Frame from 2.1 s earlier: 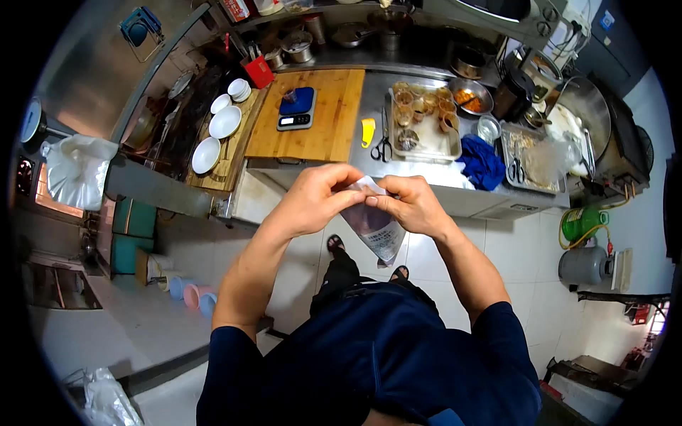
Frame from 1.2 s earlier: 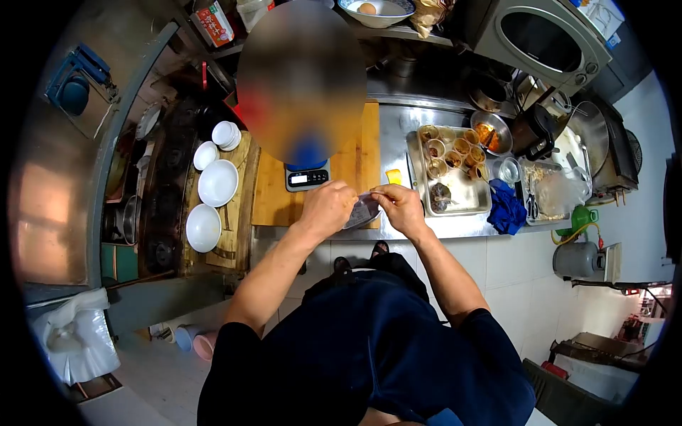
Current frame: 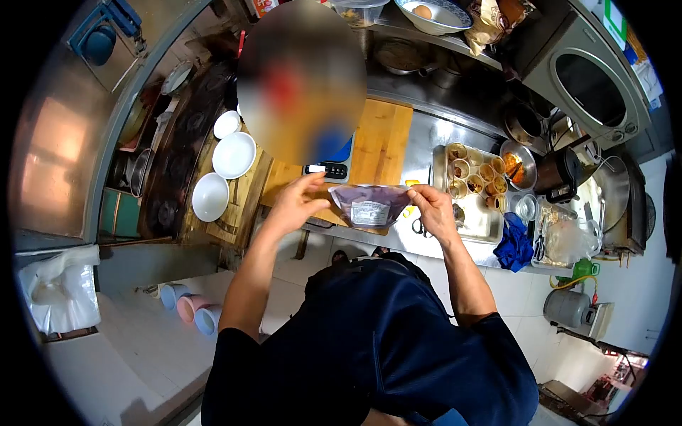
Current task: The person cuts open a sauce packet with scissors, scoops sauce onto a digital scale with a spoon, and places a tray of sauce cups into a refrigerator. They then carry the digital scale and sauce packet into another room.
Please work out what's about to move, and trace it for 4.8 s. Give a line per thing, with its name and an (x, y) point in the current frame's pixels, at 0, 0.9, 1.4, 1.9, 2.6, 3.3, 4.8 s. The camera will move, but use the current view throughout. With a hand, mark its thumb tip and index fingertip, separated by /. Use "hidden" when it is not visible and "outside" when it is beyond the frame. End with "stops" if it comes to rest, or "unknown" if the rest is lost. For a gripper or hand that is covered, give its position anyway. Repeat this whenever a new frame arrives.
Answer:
pale purple sauce packet: (369, 206) (368, 211) (379, 209) (387, 207) (387, 206) (385, 204) (375, 198)
left hand: (321, 198)/(322, 179) (340, 195)/(340, 192) (379, 193)/(376, 184) (393, 183)/(387, 182) (392, 182)/(388, 181) (385, 178)/(382, 177) (363, 180)/(360, 180)
right hand: (410, 193)/(409, 193) (372, 199)/(382, 195) (389, 203)/(397, 199) (399, 189)/(397, 188) (397, 206)/(398, 201) (382, 194)/(378, 183) (377, 171)/(376, 164)

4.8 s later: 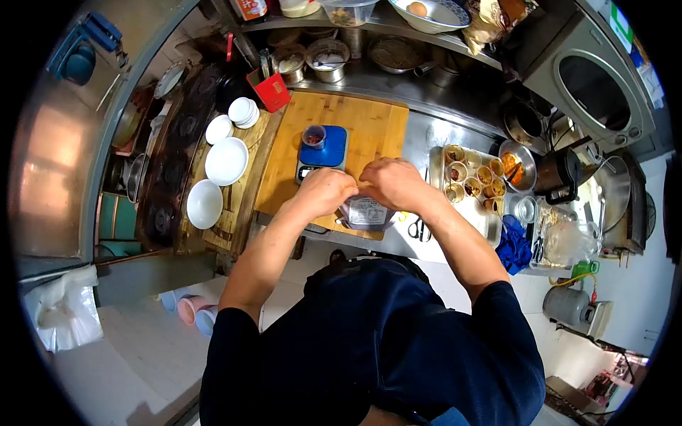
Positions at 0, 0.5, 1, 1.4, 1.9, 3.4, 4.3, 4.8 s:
pale purple sauce packet: (367, 210) (357, 205) (351, 207) (354, 207) (361, 211) (383, 172) (427, 156) (403, 159)
left hand: (355, 191)/(352, 191) (324, 194)/(323, 186) (346, 186)/(346, 185) (348, 204)/(342, 203) (371, 201)/(368, 193) (366, 146)/(370, 148) (391, 122)/(386, 131) (381, 163)/(383, 174)
right hand: (369, 182)/(368, 175) (363, 184)/(367, 183) (349, 189)/(357, 185) (357, 185)/(360, 183) (360, 194)/(369, 192) (425, 178)/(429, 178) (409, 171)/(410, 174) (419, 230)/(425, 226)

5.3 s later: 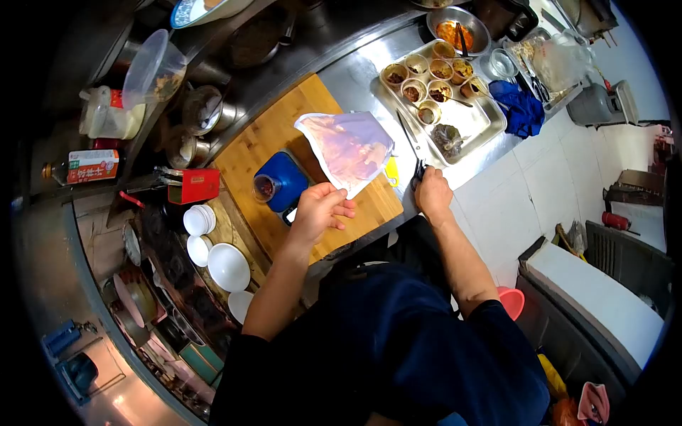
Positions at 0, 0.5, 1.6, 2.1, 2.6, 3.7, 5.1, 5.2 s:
black-handled scissors: (418, 159) (427, 215) (384, 231) (382, 230) (378, 222) (373, 206) (359, 184) (356, 178)
left hand: (346, 190)/(347, 195) (350, 189)/(351, 195) (352, 191)/(352, 198) (351, 191)/(350, 196) (351, 190)/(350, 196) (354, 193)/(352, 198) (354, 198)/(356, 203) (357, 203)/(359, 207)
right hand: (424, 184)/(428, 175) (441, 256)/(436, 251) (404, 257)/(412, 267) (402, 260)/(412, 269) (398, 247)/(408, 258) (393, 224)/(403, 244) (374, 204)/(378, 217) (370, 198)/(378, 214)

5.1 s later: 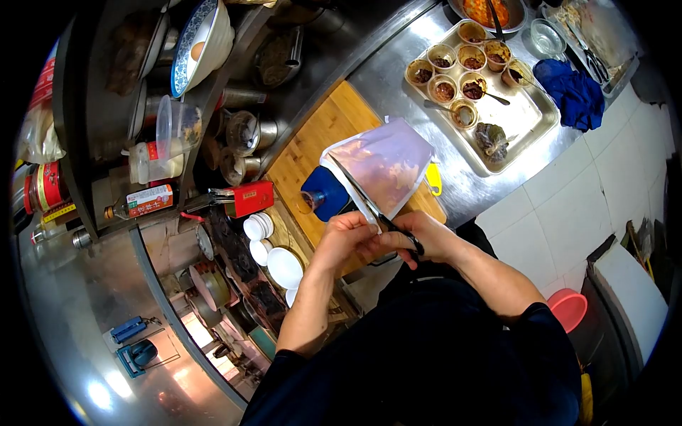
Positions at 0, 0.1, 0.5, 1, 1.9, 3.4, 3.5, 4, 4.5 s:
black-handled scissors: (375, 211) (373, 205) (370, 202) (365, 197) (350, 190) (472, 171) stops
white plastic strip from packet top: hidden hidden hidden hidden (376, 238) (539, 260) (579, 259) hidden hidden
left hand: (372, 224)/(374, 229) (376, 229)/(378, 232) (373, 226)/(374, 233) (375, 226)/(375, 232) (377, 237)/(382, 236) (552, 290)/(555, 283) (583, 286)/(585, 281) unknown
right hand: (379, 239)/(390, 248) (376, 232)/(390, 245) (374, 232)/(389, 241) (370, 222)/(386, 239) (353, 217)/(370, 228) (557, 292)/(554, 290) (586, 293)/(583, 291) unknown

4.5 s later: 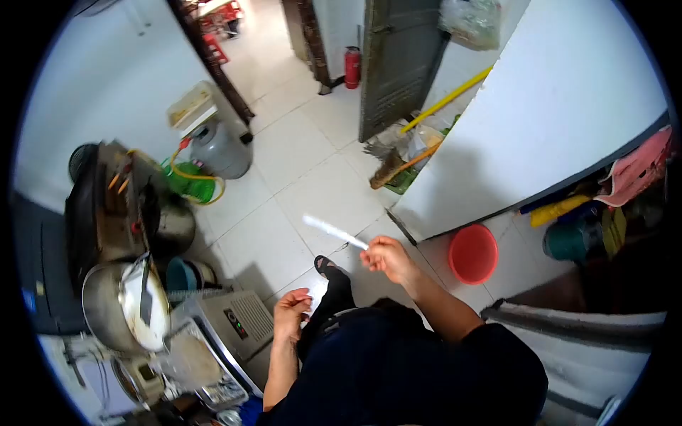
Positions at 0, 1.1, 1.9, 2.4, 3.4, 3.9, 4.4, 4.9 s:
left hand: (309, 300)/(308, 292) (287, 151)/(284, 151) (261, 233)/(266, 237) (343, 385)/(340, 383) outside outside outside outside
right hand: (369, 251)/(369, 251) (437, 116)/(437, 116) (296, 172)/(297, 171) (280, 339)/(283, 331) outside outside outside outside

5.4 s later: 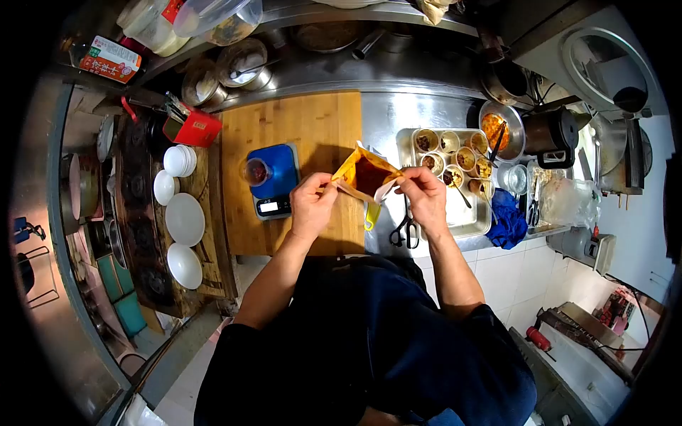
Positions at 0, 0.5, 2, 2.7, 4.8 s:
pale purple sauce packet: (368, 177) (379, 182) stops
left hand: (333, 185)/(333, 182) (343, 199)/(341, 194) (283, 332)/(292, 305) unknown
right hand: (400, 179)/(400, 178) (412, 175)/(411, 174) (400, 236)/(403, 230) (449, 236)/(456, 230) (454, 249)/(459, 242)

